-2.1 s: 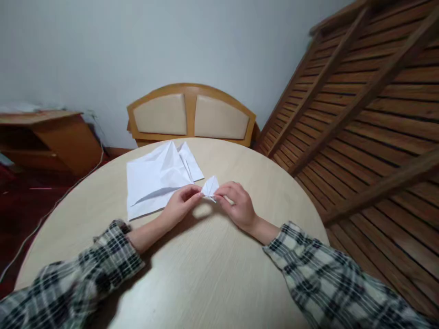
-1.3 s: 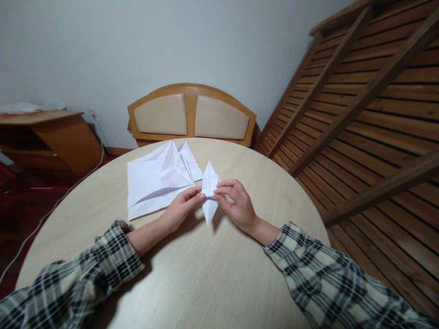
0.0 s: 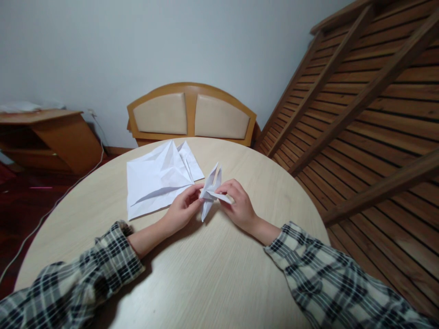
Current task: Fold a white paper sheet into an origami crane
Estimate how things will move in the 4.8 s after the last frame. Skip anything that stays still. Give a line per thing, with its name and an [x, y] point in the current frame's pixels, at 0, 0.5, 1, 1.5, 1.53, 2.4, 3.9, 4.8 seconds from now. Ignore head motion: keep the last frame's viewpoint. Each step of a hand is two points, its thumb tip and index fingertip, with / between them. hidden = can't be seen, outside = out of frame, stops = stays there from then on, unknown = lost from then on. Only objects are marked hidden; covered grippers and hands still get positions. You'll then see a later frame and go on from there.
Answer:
left hand: [205, 199]/[208, 187] [200, 196]/[206, 195] [199, 200]/[209, 198] [196, 195]/[204, 195] [196, 195]/[204, 194] [209, 195]/[204, 192] [209, 194]/[213, 195] [207, 195]/[202, 186]
right hand: [217, 195]/[214, 196] [218, 188]/[219, 188] [210, 197]/[211, 192] [212, 198]/[210, 194] [212, 198]/[210, 196] [216, 198]/[218, 199] [213, 194]/[214, 188] [211, 196]/[217, 198]

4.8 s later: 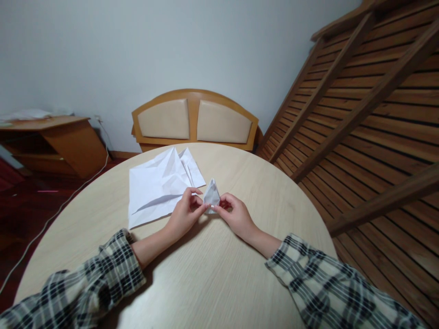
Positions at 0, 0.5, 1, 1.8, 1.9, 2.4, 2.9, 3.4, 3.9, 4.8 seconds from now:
white origami paper: [211, 196] [209, 199] [211, 197] [207, 206] [207, 206] [207, 211] [208, 213] [207, 204] [209, 205] [213, 197]
left hand: [208, 204]/[202, 195] [208, 203]/[202, 213] [211, 208]/[210, 206] [203, 197]/[199, 206] [203, 196]/[198, 206] [206, 201]/[205, 197] [201, 205]/[204, 205] [204, 200]/[200, 192] [206, 201]/[199, 198] [210, 207]/[207, 206]
right hand: [212, 205]/[218, 208] [211, 210]/[216, 191] [214, 208]/[212, 200] [218, 211]/[208, 215] [219, 211]/[207, 215] [210, 211]/[212, 189] [207, 216]/[206, 197] [210, 209]/[213, 214] [216, 203]/[213, 209] [213, 205]/[211, 204]

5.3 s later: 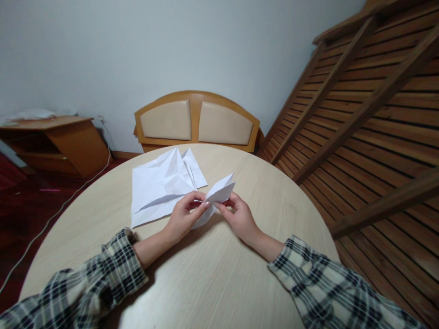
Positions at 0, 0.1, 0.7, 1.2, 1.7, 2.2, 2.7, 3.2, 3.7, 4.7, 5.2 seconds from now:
white origami paper: [215, 196] [215, 197] [210, 215] [212, 209] [210, 211] [212, 209] [210, 208] [211, 208] [212, 205] [215, 206] [211, 207]
left hand: [209, 203]/[206, 204] [210, 203]/[207, 200] [210, 202]/[206, 214] [213, 206]/[209, 214] [211, 204]/[206, 212] [211, 204]/[209, 210] [207, 202]/[208, 208] [207, 203]/[202, 197] [214, 213]/[206, 204] [205, 205]/[204, 193] [202, 199]/[207, 194]
right hand: [215, 204]/[217, 202] [215, 204]/[217, 203] [214, 206]/[214, 205] [217, 205]/[221, 197] [213, 212]/[213, 204] [220, 208]/[214, 199] [217, 207]/[212, 207] [211, 208]/[212, 209] [214, 206]/[214, 206] stops

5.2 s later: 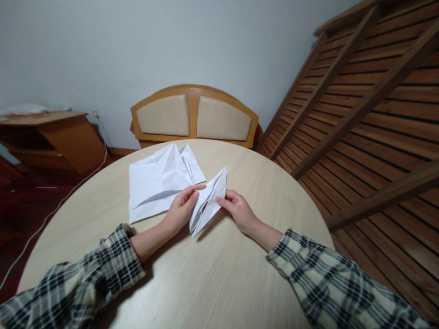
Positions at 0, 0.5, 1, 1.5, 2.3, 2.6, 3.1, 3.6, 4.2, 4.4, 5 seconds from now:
left hand: [200, 193]/[205, 189] [211, 208]/[215, 204] [210, 201]/[207, 201] [203, 196]/[202, 198] [199, 193]/[196, 181] [204, 197]/[207, 190] [198, 193]/[201, 183] [197, 190]/[201, 196] [200, 198]/[203, 202] [206, 197]/[206, 197] [207, 199]/[205, 209]
right hand: [214, 198]/[214, 200] [214, 200]/[222, 199] [212, 206]/[209, 197] [210, 208]/[207, 198] [212, 206]/[210, 198] [212, 206]/[208, 195] [212, 206]/[208, 195] [212, 207]/[215, 183] [214, 202]/[212, 197] [212, 205]/[211, 201] [213, 202]/[212, 187]

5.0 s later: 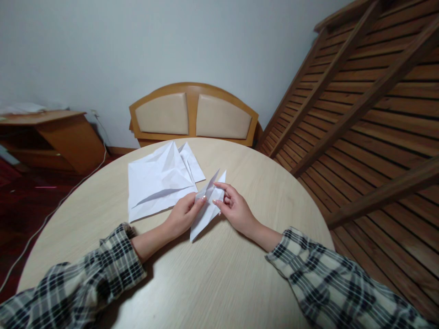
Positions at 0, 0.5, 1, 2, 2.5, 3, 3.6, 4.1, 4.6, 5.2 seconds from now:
white origami paper: [208, 204] [207, 203] [198, 193] [208, 203] [212, 202] [209, 209] [201, 207] [207, 207] [215, 197] [215, 196]
left hand: [206, 198]/[205, 208] [203, 196]/[201, 206] [191, 186]/[192, 195] [203, 196]/[204, 188] [201, 199]/[212, 202] [215, 211]/[208, 205] [197, 187]/[201, 195] [197, 186]/[210, 198] [212, 206]/[212, 200] [209, 200]/[203, 205]
right hand: [213, 201]/[212, 186] [222, 196]/[214, 188] [214, 207]/[214, 208] [215, 196]/[216, 201] [219, 193]/[218, 195] [210, 207]/[213, 203] [208, 210]/[207, 194] [217, 204]/[213, 201] [225, 187]/[225, 198] [225, 185]/[225, 195]

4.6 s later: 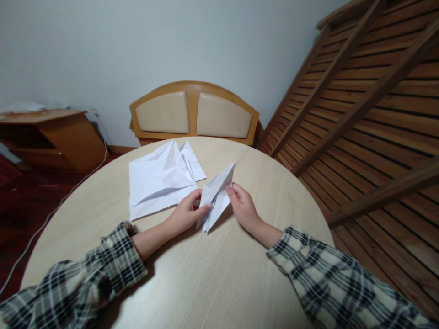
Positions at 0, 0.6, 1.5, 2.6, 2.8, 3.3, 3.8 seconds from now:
white origami paper: [216, 196] [215, 194] [211, 197] [208, 192] [211, 186] [215, 186] [219, 185]
left hand: [213, 204]/[212, 198] [210, 198]/[204, 204] [196, 187]/[199, 181] [190, 182]/[194, 176] [187, 180]/[186, 171] [184, 182]/[183, 172] [203, 202]/[206, 188]
right hand: [225, 185]/[226, 196] [226, 183]/[226, 193] [225, 192]/[225, 192] [225, 192]/[224, 196] [233, 181]/[233, 185] [236, 177]/[235, 182] [237, 177]/[237, 182]

